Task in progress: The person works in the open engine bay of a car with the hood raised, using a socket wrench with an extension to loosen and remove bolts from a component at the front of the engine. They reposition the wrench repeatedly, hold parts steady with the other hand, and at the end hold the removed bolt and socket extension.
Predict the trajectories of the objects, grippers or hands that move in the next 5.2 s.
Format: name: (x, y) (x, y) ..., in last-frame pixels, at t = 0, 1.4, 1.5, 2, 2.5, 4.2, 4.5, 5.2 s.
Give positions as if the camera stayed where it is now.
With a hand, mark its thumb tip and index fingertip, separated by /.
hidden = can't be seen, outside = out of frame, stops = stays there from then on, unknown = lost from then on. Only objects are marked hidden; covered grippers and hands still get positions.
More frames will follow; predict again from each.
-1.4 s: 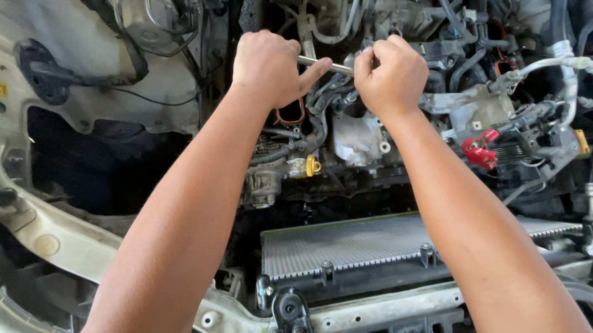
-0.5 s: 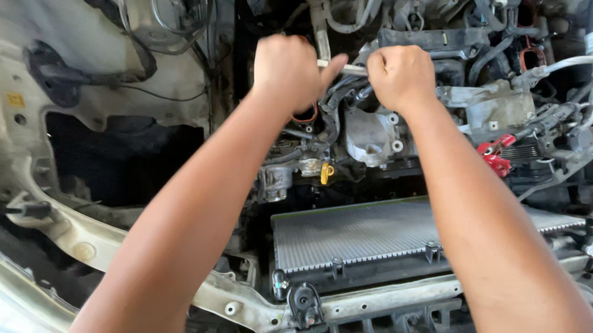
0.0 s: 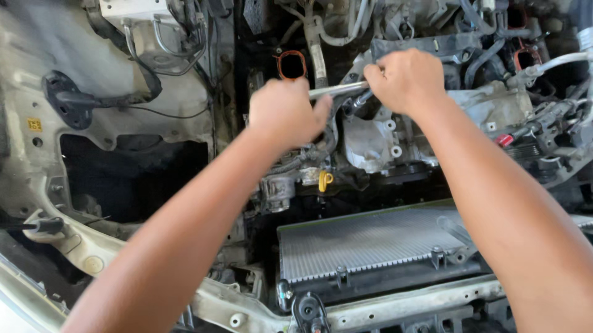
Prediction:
chrome T-handle socket wrench: (357, 87) (414, 60) (408, 52) (399, 61) (383, 61) outside (470, 301) (452, 322)
left hand: (327, 103)/(299, 104) (311, 279)/(296, 245) (266, 280)/(250, 242) (270, 294)/(244, 257) (257, 296)/(227, 262) unknown
right hand: (368, 69)/(381, 81) (383, 101)/(361, 102) (375, 97)/(368, 98) (367, 95)/(370, 96) (346, 93)/(350, 90) outside/(551, 314) (528, 308)/(462, 258) (464, 318)/(429, 291)

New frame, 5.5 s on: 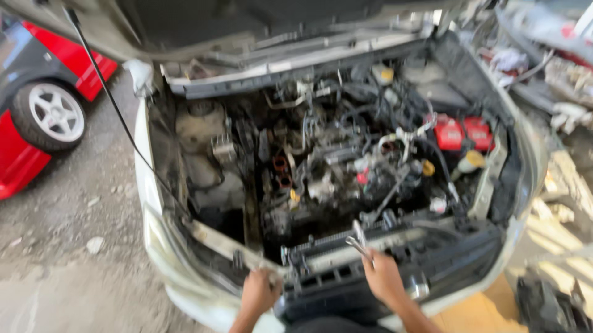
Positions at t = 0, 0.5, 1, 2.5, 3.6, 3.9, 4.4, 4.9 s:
chrome T-handle socket wrench: (365, 250) (346, 240) (341, 235) stops
left hand: (280, 277)/(273, 271) (308, 264)/(295, 246) (310, 255)/(298, 255) (300, 250)/(296, 257) stops
right hand: (364, 256)/(360, 247) (342, 255)/(344, 250) (339, 252)/(340, 244) stops

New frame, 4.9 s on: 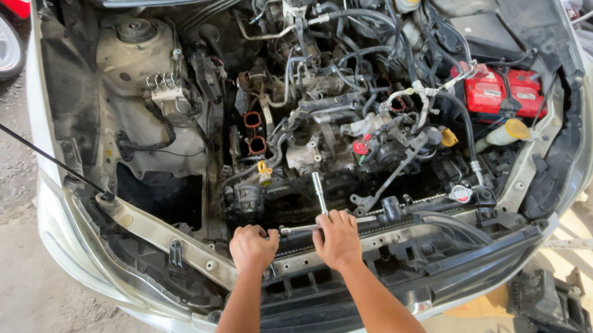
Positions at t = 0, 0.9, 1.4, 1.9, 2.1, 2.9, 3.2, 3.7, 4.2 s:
chrome T-handle socket wrench: (325, 213) (324, 214) (325, 214) (324, 213) (324, 215) (303, 133) (313, 137) (293, 134) (307, 118)
left hand: (270, 228)/(263, 237) (270, 228)/(263, 238) (271, 228)/(263, 236) (270, 229)/(263, 238) (269, 230)/(261, 238) (270, 240)/(263, 248) stops
right hand: (315, 231)/(318, 223) (315, 231)/(318, 222) (315, 232)/(318, 225) (314, 232)/(318, 223) (314, 232)/(318, 226) (300, 136)/(306, 141) (304, 136)/(309, 144) (297, 140)/(303, 139) (301, 128)/(311, 131)

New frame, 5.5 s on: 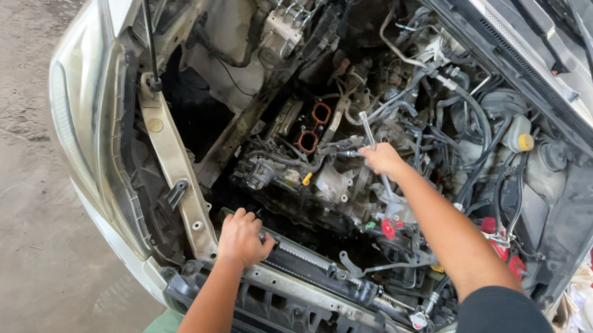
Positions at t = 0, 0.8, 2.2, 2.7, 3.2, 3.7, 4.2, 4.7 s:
chrome T-handle socket wrench: (374, 151) (361, 157) (358, 157) (361, 161) (349, 152) (371, 155) (363, 161) (346, 154)
right hand: (361, 150)/(362, 154) (350, 151)/(350, 159) (356, 162)/(347, 158) (347, 158)/(347, 163) (344, 159)/(346, 158) (357, 158)/(360, 163) (351, 157)/(349, 159) (348, 162)/(341, 160)

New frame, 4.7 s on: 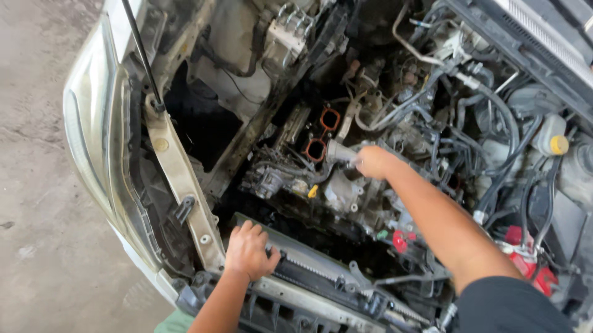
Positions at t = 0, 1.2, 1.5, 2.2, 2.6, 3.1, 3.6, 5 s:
chrome T-handle socket wrench: (358, 158) (373, 163) (365, 168) (375, 165) (373, 163) (372, 170) (370, 167) (373, 172)

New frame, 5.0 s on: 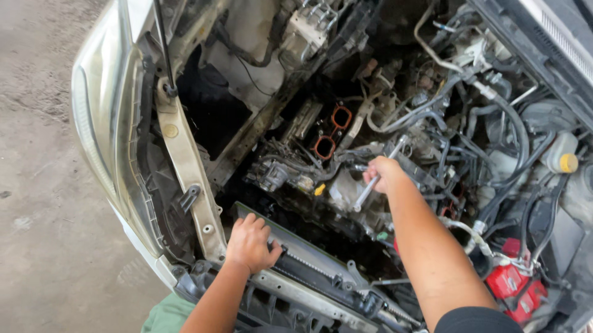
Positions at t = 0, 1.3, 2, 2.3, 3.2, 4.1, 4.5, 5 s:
chrome T-handle socket wrench: (380, 173) (383, 167) (383, 160) (385, 168) stops
right hand: (370, 161)/(369, 162) (368, 159)/(367, 164) (375, 170)/(374, 169) (370, 164)/(369, 167) (380, 177)/(367, 167) (370, 162)/(374, 167) stops

